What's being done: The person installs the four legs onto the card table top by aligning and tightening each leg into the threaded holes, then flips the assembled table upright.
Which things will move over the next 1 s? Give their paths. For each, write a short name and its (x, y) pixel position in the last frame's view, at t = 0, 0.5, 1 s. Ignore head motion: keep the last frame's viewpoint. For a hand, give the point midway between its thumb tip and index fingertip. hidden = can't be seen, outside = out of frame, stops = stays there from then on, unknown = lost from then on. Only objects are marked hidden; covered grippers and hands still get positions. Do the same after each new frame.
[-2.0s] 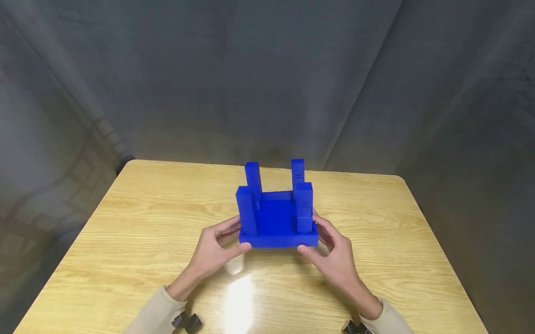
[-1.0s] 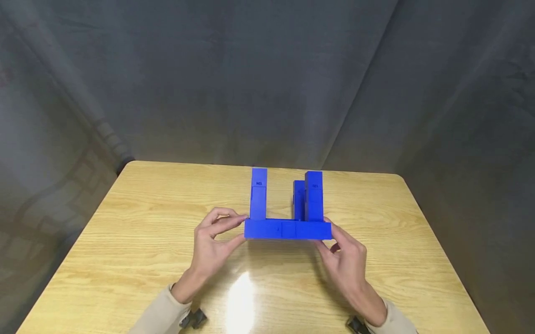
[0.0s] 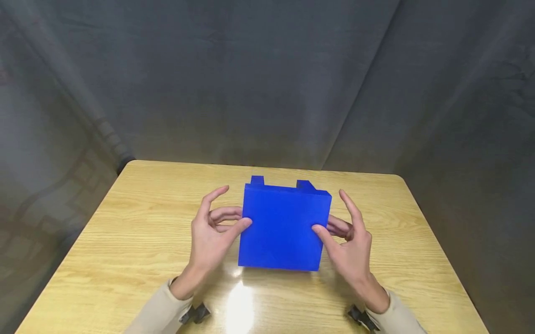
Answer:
left hand: (240, 205) (244, 196) (244, 195)
right hand: (331, 212) (329, 198) (323, 198)

